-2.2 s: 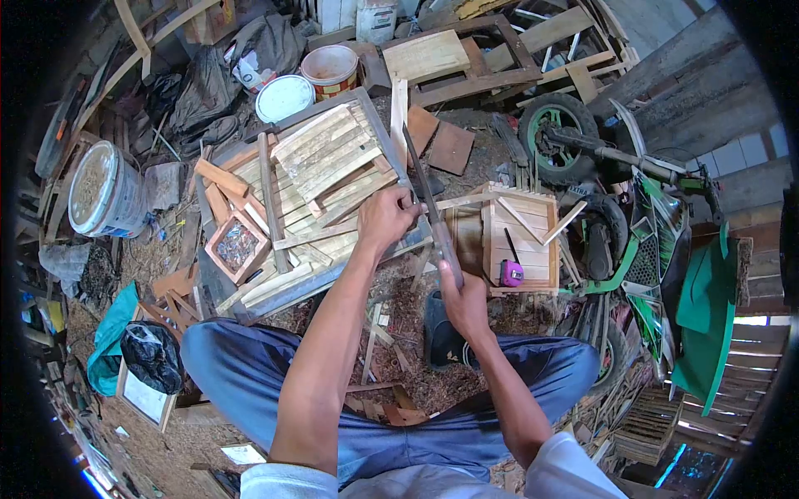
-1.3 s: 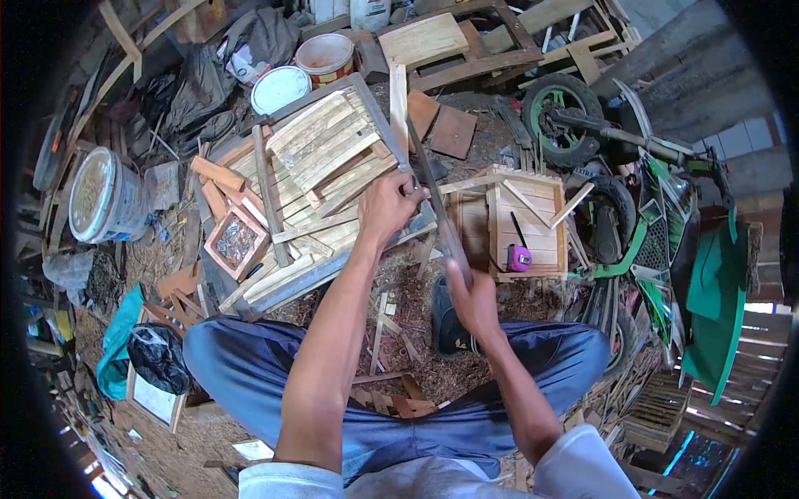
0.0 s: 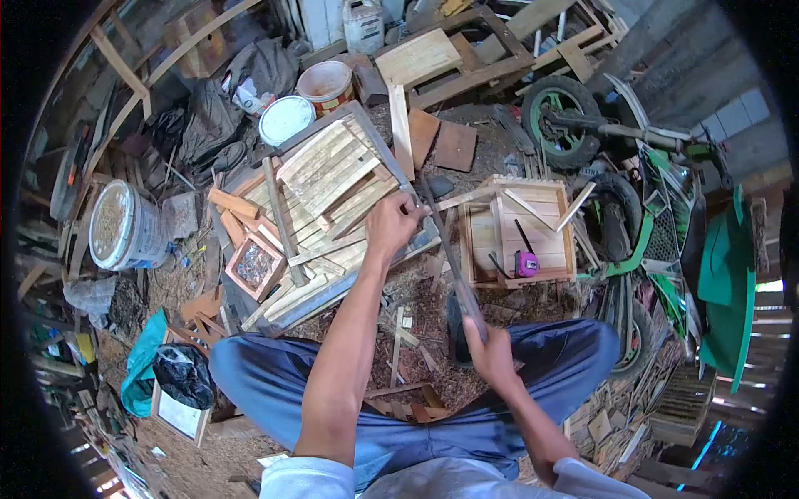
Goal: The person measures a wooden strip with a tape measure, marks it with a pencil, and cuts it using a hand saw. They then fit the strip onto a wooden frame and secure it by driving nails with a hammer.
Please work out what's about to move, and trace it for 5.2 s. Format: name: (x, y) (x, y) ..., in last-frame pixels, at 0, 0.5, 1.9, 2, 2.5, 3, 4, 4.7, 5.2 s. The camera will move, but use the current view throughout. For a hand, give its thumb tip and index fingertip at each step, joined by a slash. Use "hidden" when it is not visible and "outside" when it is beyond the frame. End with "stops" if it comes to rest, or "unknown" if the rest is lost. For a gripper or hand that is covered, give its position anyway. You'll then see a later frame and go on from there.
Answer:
hand saw: (451, 259) (452, 258) (449, 233) (446, 233) (437, 220) (434, 210) (461, 264) (440, 219) (448, 239)
left hand: (427, 208)/(410, 217) (423, 208)/(409, 217) (402, 169)/(382, 150) (402, 168)/(382, 149) (400, 169)/(381, 151) stops
right hand: (468, 318)/(473, 337) (467, 319)/(471, 338) (472, 292)/(477, 311) (469, 290)/(476, 311) (454, 278)/(462, 303) (450, 261)/(456, 283) (477, 308)/(482, 328) (460, 266)/(472, 295) (466, 288)/(473, 308)

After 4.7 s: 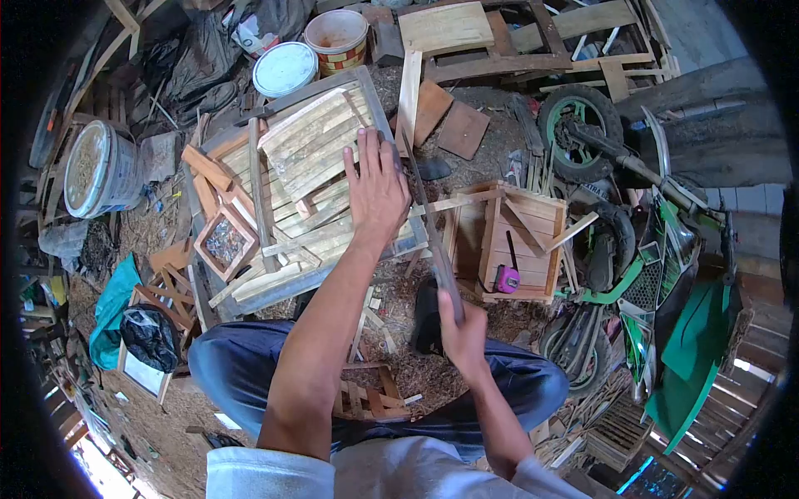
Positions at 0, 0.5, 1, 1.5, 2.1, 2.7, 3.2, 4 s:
hand saw: (433, 235) (437, 253) (441, 264) (444, 279) (445, 276) (436, 240) (438, 249) (451, 275)
right hand: (443, 294)/(449, 322) (445, 312)/(447, 329) (449, 334)/(449, 336) (451, 347)/(451, 358) (451, 345)/(449, 352) (442, 287)/(446, 314) (449, 307)/(455, 334) (463, 343)/(460, 339)

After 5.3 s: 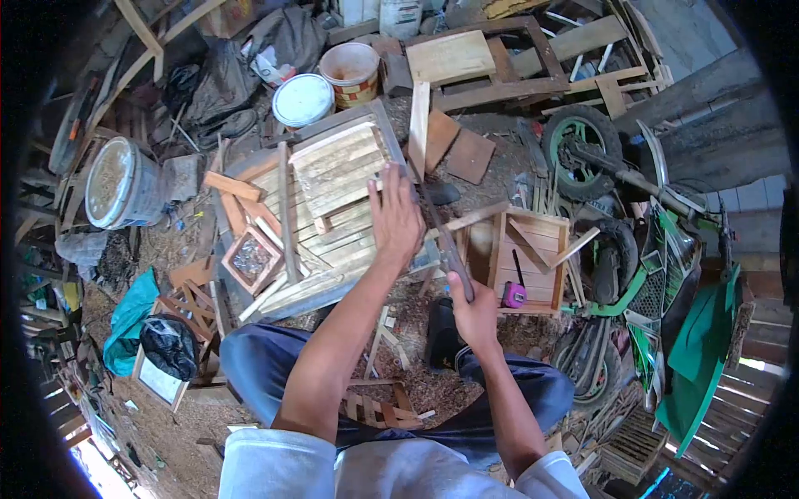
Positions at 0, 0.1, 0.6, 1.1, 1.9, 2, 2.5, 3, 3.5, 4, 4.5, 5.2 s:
hand saw: (441, 231) (444, 236) (450, 245) (450, 238) (451, 235) (451, 243) (463, 284) (455, 260) (456, 258) (457, 262) (453, 258) (448, 248)
thin wooden strip: (468, 218) (472, 231) (478, 241) (481, 240) (480, 239) (479, 239) (478, 240) (478, 237) (475, 230) (478, 229) (470, 235) (476, 223)
left hand: (409, 199)/(405, 174) (417, 202)/(416, 176) (423, 201)/(413, 178) (427, 211)/(426, 190) (423, 211)/(423, 186) (424, 210)/(423, 185) (427, 210)/(421, 187) (424, 212)/(421, 181) (424, 212)/(421, 185) (426, 208)/(423, 188) (410, 205)/(418, 183) (413, 197)/(413, 172)
right hand: (453, 274)/(456, 298) (452, 283)/(453, 308) (456, 295)/(453, 315) (453, 296)/(454, 324) (458, 288)/(455, 311) (451, 308)/(446, 321) (478, 352)/(480, 372) (462, 306)/(464, 326) (470, 312)/(471, 325) (468, 320)/(467, 336) (461, 316)/(459, 331) (454, 307)/(453, 320)

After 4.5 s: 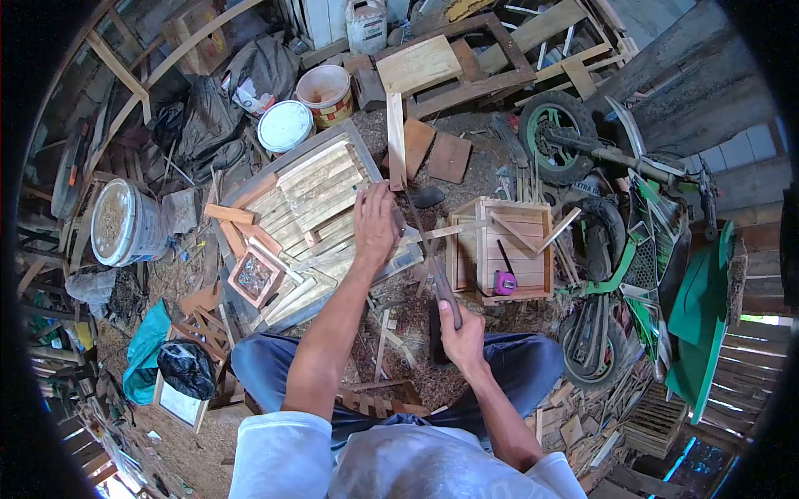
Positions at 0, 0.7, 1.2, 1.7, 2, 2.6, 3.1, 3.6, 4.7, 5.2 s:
hand saw: (429, 253) (425, 245) (427, 244) (438, 242) (429, 257) (414, 252) (420, 237) (434, 240) (424, 233) (444, 251)
thin wooden strip: (444, 231) (450, 219) (445, 219) (444, 219) (443, 219) (441, 219) (443, 216) stops
right hand: (443, 305)/(445, 320) (436, 297)/(438, 310) (442, 300)/(439, 313) (451, 309)/(455, 320) (448, 319)/(459, 333) (433, 301)/(448, 318) (434, 287)/(443, 294) (455, 295)/(456, 311) (441, 289)/(440, 304) (473, 311)/(480, 331)

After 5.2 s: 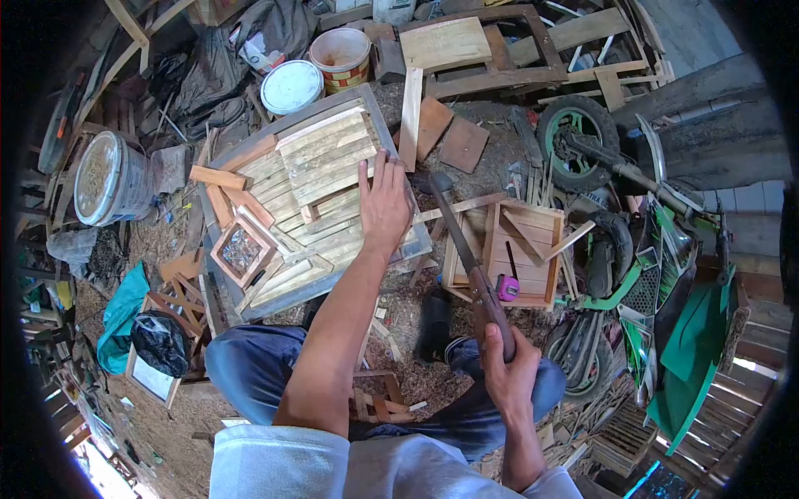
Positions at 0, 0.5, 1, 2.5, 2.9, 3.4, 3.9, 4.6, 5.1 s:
hand saw: (464, 254) (456, 263) (453, 264) (444, 224) (464, 246) (453, 254) (436, 219) (443, 233) (450, 252)
right hand: (489, 328)/(492, 348) (478, 340)/(488, 358) (478, 341)/(485, 360) (466, 284)/(451, 303) (490, 315)/(491, 331) (472, 326)/(484, 343) (444, 275)/(449, 284) (459, 286)/(463, 292) (470, 318)/(475, 326)

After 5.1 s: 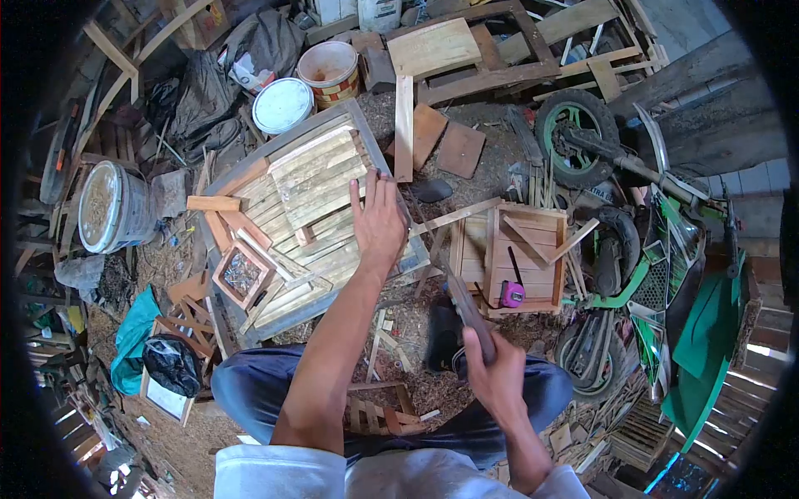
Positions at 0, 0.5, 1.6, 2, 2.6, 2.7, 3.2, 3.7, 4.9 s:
hand saw: (443, 268) (453, 299) (428, 230) (431, 232) (539, 216) (548, 214) (551, 218) (563, 270) (563, 270)
thin wooden strip: (456, 215) (459, 214) (458, 215) (453, 222) (462, 265) stops
small wooden offcut: hidden hidden hidden hidden (430, 233) (429, 231) (465, 253) (485, 254) (501, 224)
left hand: (392, 202)/(391, 180) (390, 200)/(387, 175) (395, 208)/(393, 180) (394, 200)/(391, 174) (428, 236)/(423, 223) (429, 240)/(423, 227) (468, 262)/(462, 244) (486, 257)/(483, 238) (480, 231)/(481, 227)
right hand: (467, 334)/(473, 340) (476, 360)/(481, 358) (440, 275)/(446, 288) (446, 277)/(451, 287) (541, 259)/(547, 253) (542, 261)/(550, 255) (532, 266)/(539, 250) (478, 267)/(472, 260) (505, 225)/(510, 216)

